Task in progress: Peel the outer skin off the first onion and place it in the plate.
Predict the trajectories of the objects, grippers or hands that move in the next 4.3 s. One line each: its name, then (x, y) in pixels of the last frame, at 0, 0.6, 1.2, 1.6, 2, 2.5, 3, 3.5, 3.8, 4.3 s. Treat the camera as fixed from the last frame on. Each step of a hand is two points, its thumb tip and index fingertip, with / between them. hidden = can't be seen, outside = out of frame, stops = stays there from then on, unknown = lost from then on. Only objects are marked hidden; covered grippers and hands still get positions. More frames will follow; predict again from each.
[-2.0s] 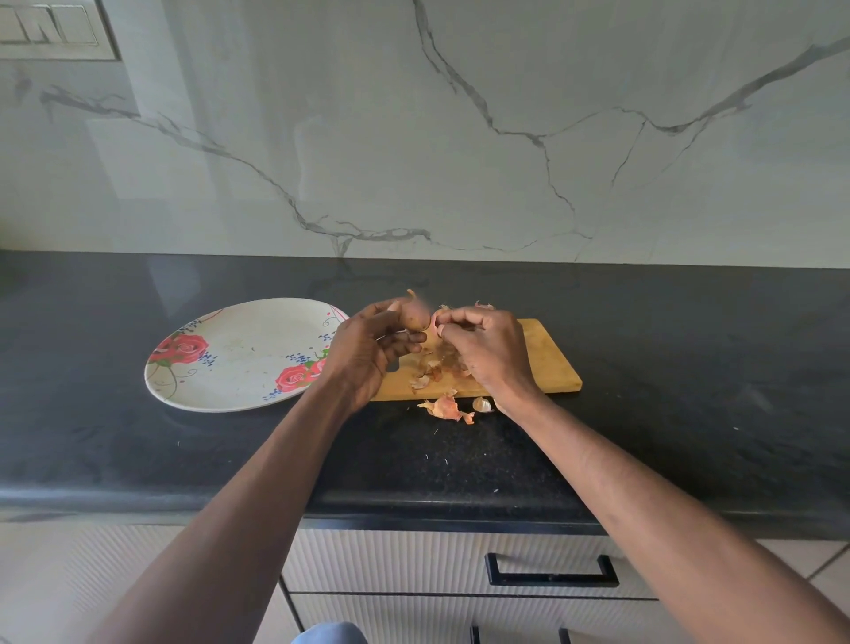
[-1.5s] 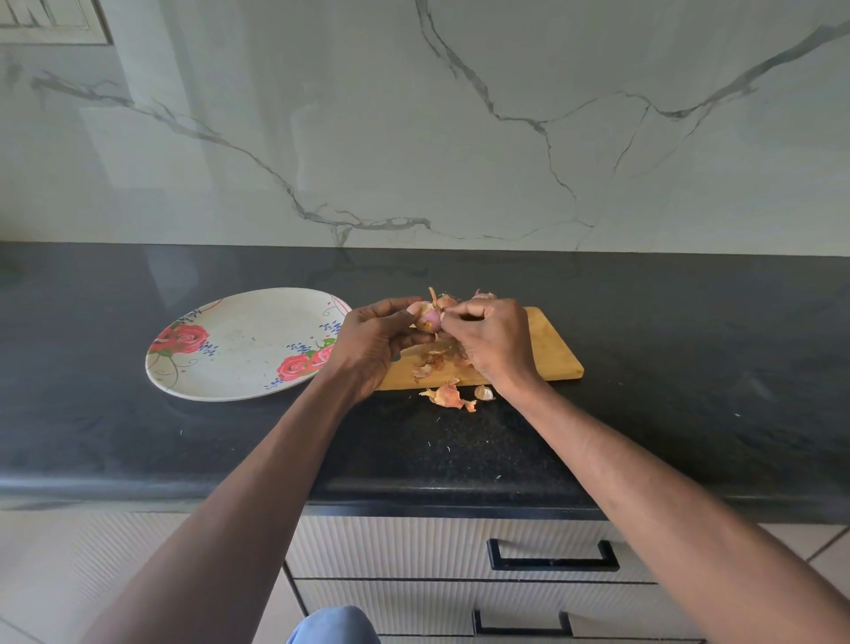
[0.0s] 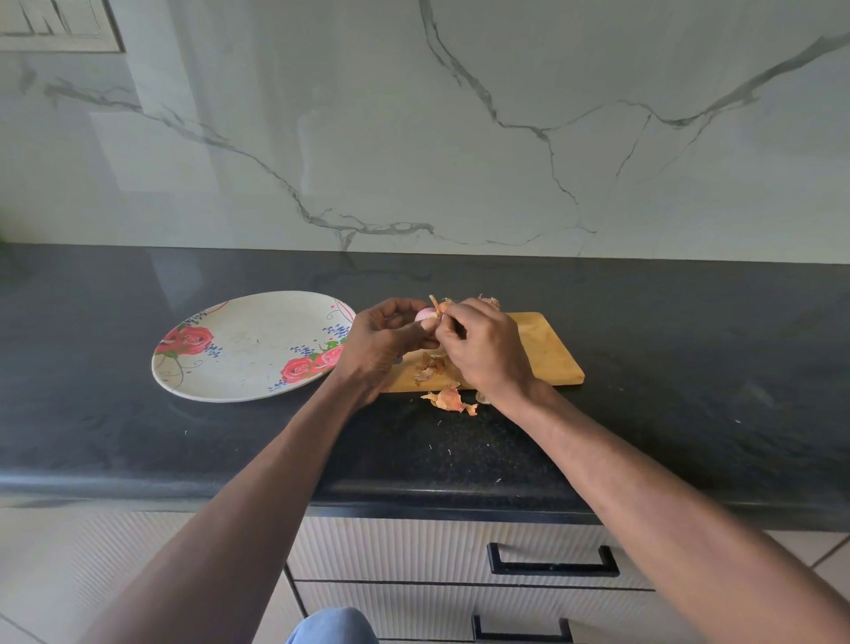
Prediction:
small pink onion: (429, 319) (430, 315) (426, 316) (432, 320) (437, 316) (417, 307) (428, 316) (431, 321) (429, 322) (426, 316)
left hand: (433, 326)/(433, 316) (435, 325)/(427, 313) (439, 327)/(425, 311) (436, 330)/(434, 314) (435, 320)/(435, 312) (410, 307)/(416, 296) (429, 319)/(431, 303) (425, 321)/(434, 314) (424, 322)/(434, 316) (413, 317)/(424, 311)
right hand: (448, 310)/(450, 324) (444, 311)/(448, 322) (445, 312)/(439, 313) (455, 312)/(451, 313) (468, 304)/(458, 311) (449, 318)/(443, 337) (445, 317)/(441, 312) (435, 311)/(440, 327) (432, 312)/(441, 330) (428, 328)/(432, 310)

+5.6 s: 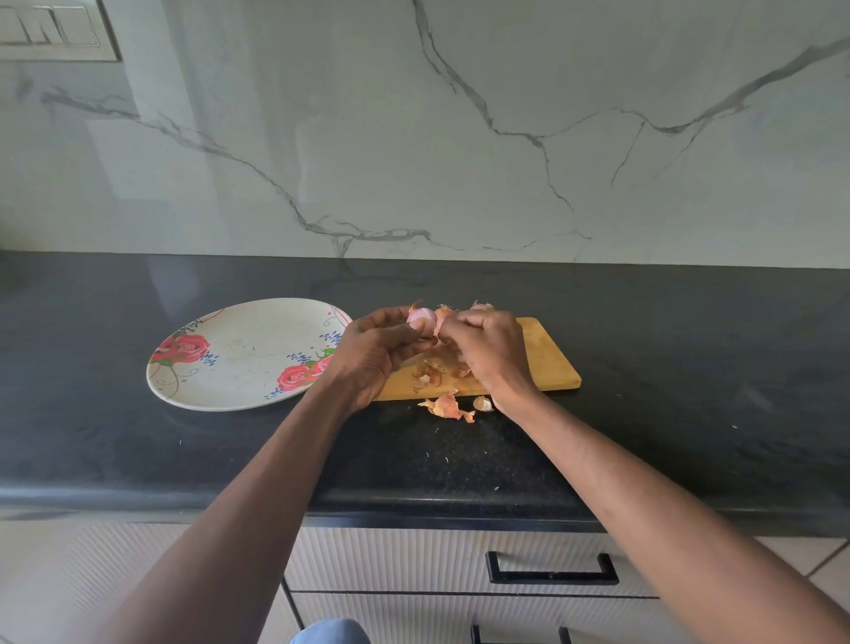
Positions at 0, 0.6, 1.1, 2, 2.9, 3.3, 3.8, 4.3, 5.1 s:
right hand: (442, 323)/(441, 339) (428, 333)/(434, 327) (434, 325)/(441, 326) (429, 324)/(432, 322) (435, 321)/(441, 315) (430, 326)/(438, 316) (436, 324)/(452, 343) (441, 319)/(442, 327) (431, 329)/(435, 330)

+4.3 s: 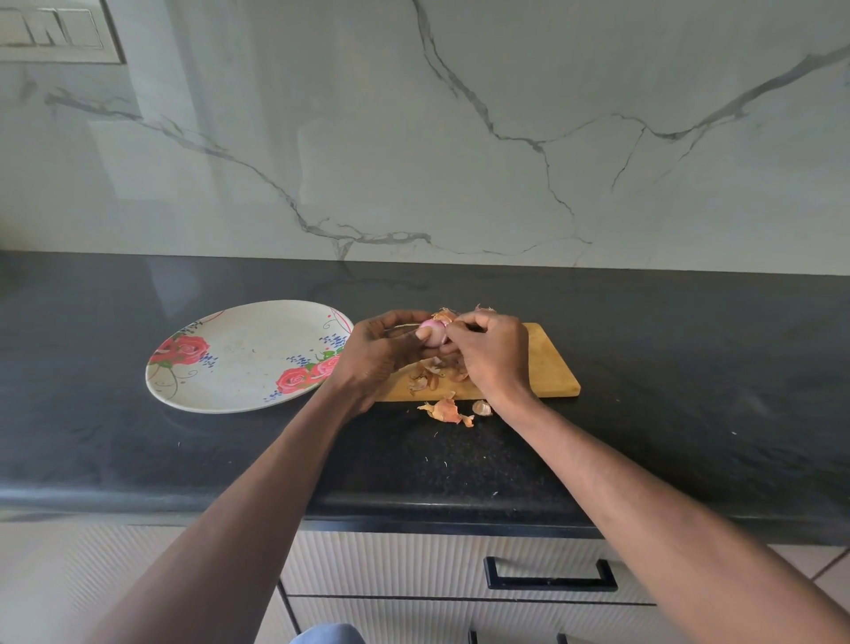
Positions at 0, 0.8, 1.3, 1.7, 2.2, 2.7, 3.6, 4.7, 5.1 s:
left hand: (429, 335)/(431, 325) (435, 343)/(428, 332) (429, 335)/(425, 324) (420, 331)/(413, 325) (425, 334)/(420, 330) (428, 336)/(421, 330) (418, 327)/(425, 321) (423, 334)/(430, 330) (413, 328)/(416, 318)
right hand: (441, 322)/(442, 330) (430, 332)/(435, 334) (429, 324)/(439, 338) (429, 332)/(439, 310) (425, 328)/(428, 334) (424, 328)/(433, 335) (426, 327)/(434, 313) (438, 326)/(441, 328) (434, 320)/(437, 330)

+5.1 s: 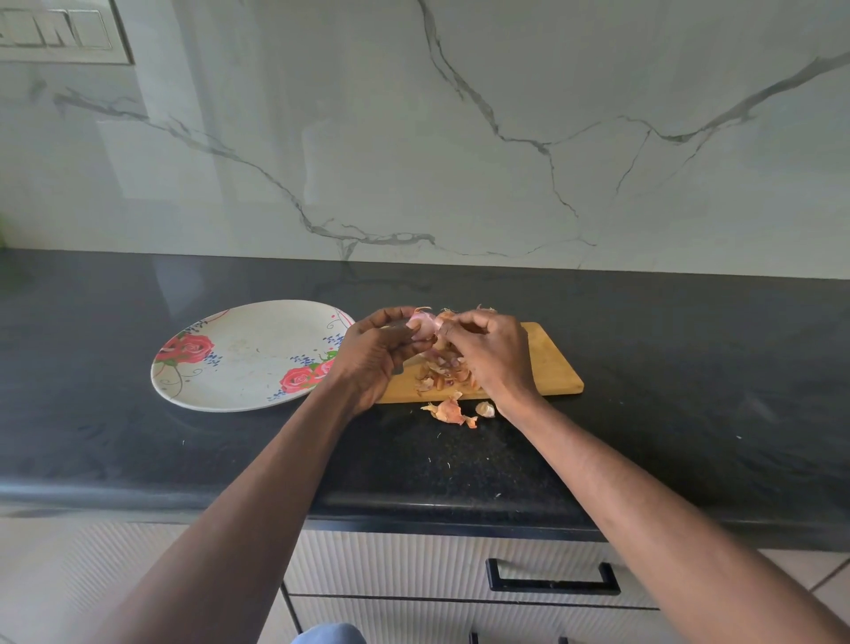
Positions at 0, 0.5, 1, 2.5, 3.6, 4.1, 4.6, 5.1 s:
left hand: (417, 329)/(420, 319) (425, 336)/(432, 327) (431, 338)/(437, 330) (416, 333)/(419, 314) (422, 321)/(419, 330) (421, 322)/(420, 329) (427, 330)/(424, 317) (421, 329)/(425, 310)
right hand: (438, 321)/(441, 331) (439, 331)/(441, 324) (428, 331)/(439, 338) (443, 326)/(440, 329) (436, 321)/(442, 346) (441, 329)/(440, 330) (433, 323)/(431, 314) (447, 323)/(444, 312)

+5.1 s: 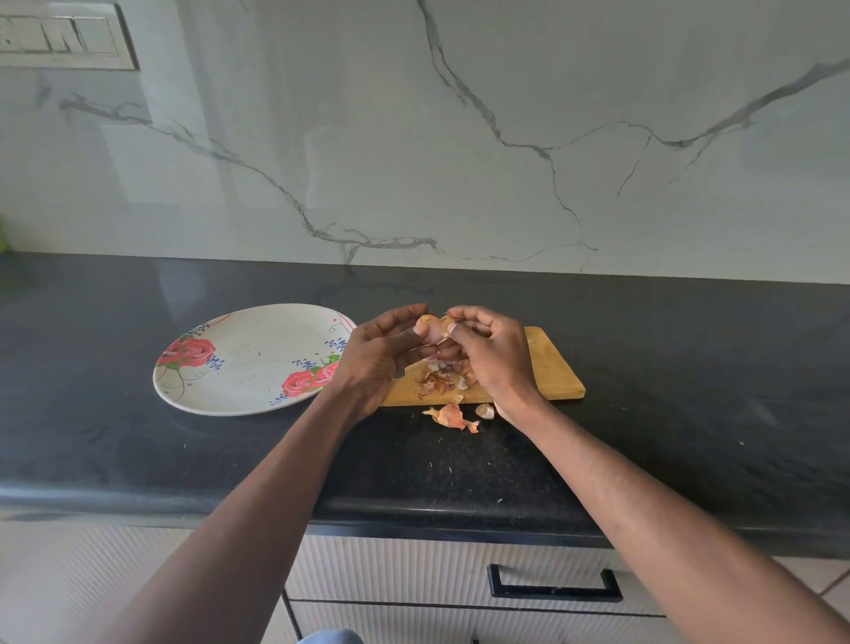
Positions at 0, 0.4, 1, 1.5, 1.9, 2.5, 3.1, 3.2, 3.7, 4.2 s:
right hand: (448, 327)/(446, 316) (455, 328)/(442, 320) (444, 334)/(442, 334) (447, 329)/(447, 357) (442, 332)/(441, 322) (446, 329)/(439, 334) stops

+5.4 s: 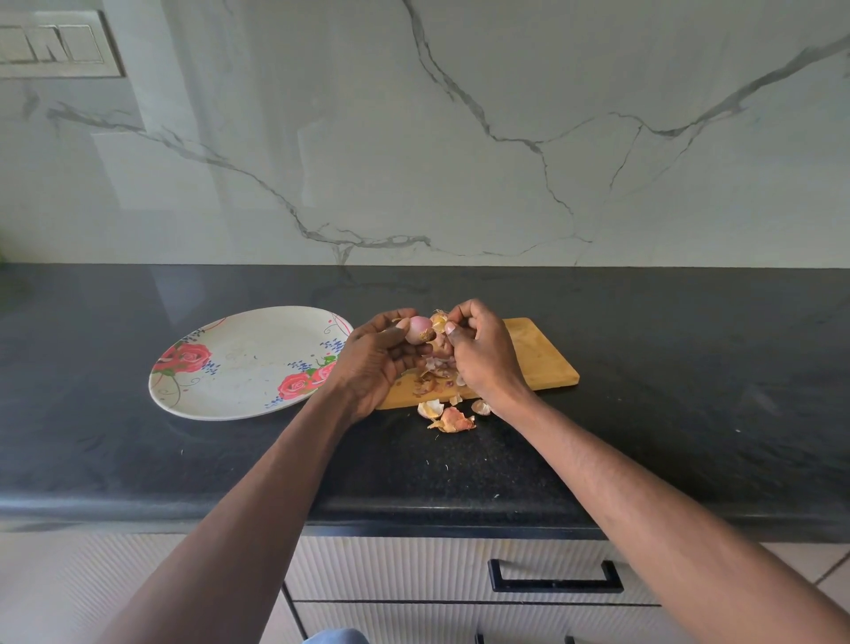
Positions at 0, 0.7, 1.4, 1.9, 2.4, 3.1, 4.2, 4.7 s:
right hand: (449, 322)/(447, 320) (427, 324)/(432, 328) (443, 327)/(438, 329) (427, 339)/(430, 329) (445, 339)/(442, 343) (431, 335)/(433, 342) (433, 338)/(435, 344) (432, 330)/(436, 327)

